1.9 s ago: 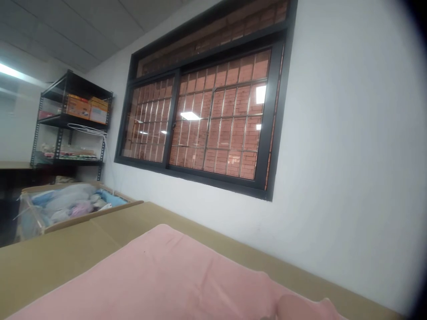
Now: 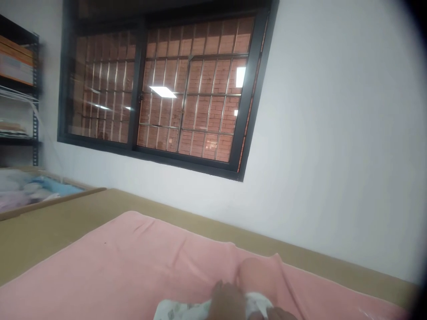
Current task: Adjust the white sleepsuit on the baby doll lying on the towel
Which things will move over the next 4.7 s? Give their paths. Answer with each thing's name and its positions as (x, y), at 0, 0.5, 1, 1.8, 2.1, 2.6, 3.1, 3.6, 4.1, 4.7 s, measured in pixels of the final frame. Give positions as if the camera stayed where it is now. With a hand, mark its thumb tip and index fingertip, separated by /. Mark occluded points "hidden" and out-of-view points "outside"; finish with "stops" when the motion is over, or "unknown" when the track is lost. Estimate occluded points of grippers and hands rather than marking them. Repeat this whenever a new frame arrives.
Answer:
white patterned sleepsuit: (217, 312) (230, 316) outside outside outside outside outside outside outside outside
left hand: (258, 303)/(252, 313) (255, 314)/(244, 312) (257, 311)/(246, 312) (249, 297)/(247, 310) (252, 304)/(251, 305) (251, 304)/(251, 311) (255, 298)/(249, 310) stops

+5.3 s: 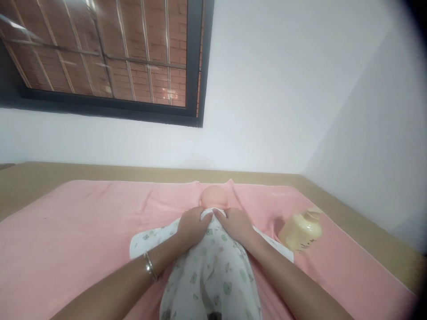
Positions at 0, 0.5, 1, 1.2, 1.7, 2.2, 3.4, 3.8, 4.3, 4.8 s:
white patterned sleepsuit: (212, 264) (212, 264) (211, 264) (210, 264) (211, 263) (212, 265) (211, 258) stops
right hand: (216, 208)/(224, 223) (216, 209)/(224, 222) (216, 208)/(224, 222) (216, 208)/(224, 222) (216, 210)/(224, 223) (218, 217)/(222, 224) (222, 214)/(224, 222) (220, 219)/(222, 226) (218, 211)/(223, 224) (218, 210)/(224, 225)

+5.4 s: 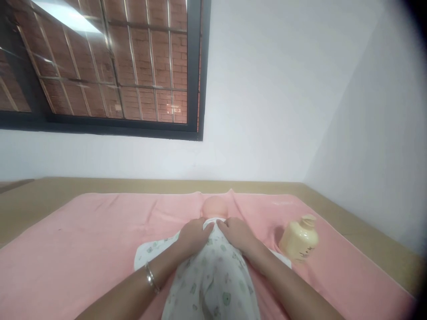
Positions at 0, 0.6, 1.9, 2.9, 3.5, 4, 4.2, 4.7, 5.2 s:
right hand: (219, 220)/(225, 235) (219, 220)/(224, 234) (215, 225)/(220, 232) (222, 232)/(223, 237) (221, 228)/(224, 237) (218, 222)/(222, 232) (218, 220)/(222, 234) (219, 219)/(224, 232) (221, 218)/(224, 233)

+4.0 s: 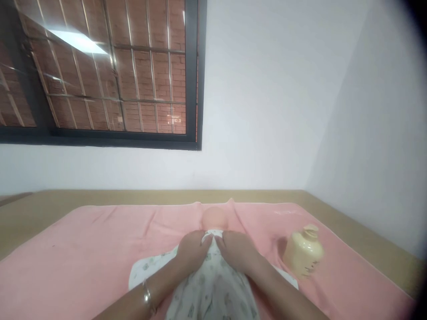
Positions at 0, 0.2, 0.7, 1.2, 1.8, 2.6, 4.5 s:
white patterned sleepsuit: (213, 284) (215, 285) (214, 284) (214, 284) (213, 280) (214, 310) outside
left hand: (210, 232)/(208, 244) (210, 233)/(207, 244) (210, 233)/(207, 243) (210, 233)/(206, 243) (196, 226)/(200, 233) (166, 245)/(171, 251) unknown
right hand: (219, 234)/(223, 245) (219, 232)/(224, 246) (220, 231)/(225, 244) (222, 229)/(226, 245) (203, 264)/(203, 236) (200, 266)/(205, 237) unknown

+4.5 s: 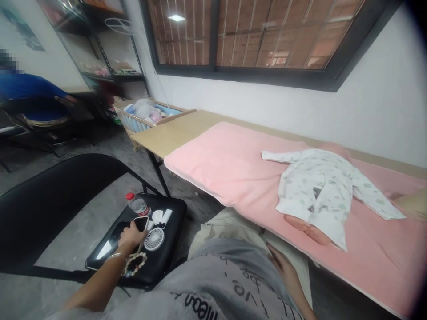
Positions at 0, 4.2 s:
left hand: (148, 229)/(135, 224) (147, 223)/(147, 227)

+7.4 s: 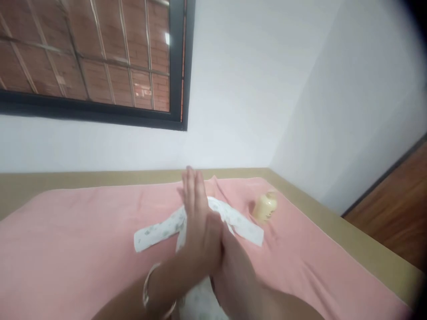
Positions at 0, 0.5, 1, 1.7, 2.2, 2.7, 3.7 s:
right hand: (214, 233)/(206, 205) (203, 216)/(201, 188) (183, 252)/(188, 191) (186, 242)/(190, 190) (184, 251)/(189, 193) (181, 246)/(186, 192) (188, 224)/(184, 194)

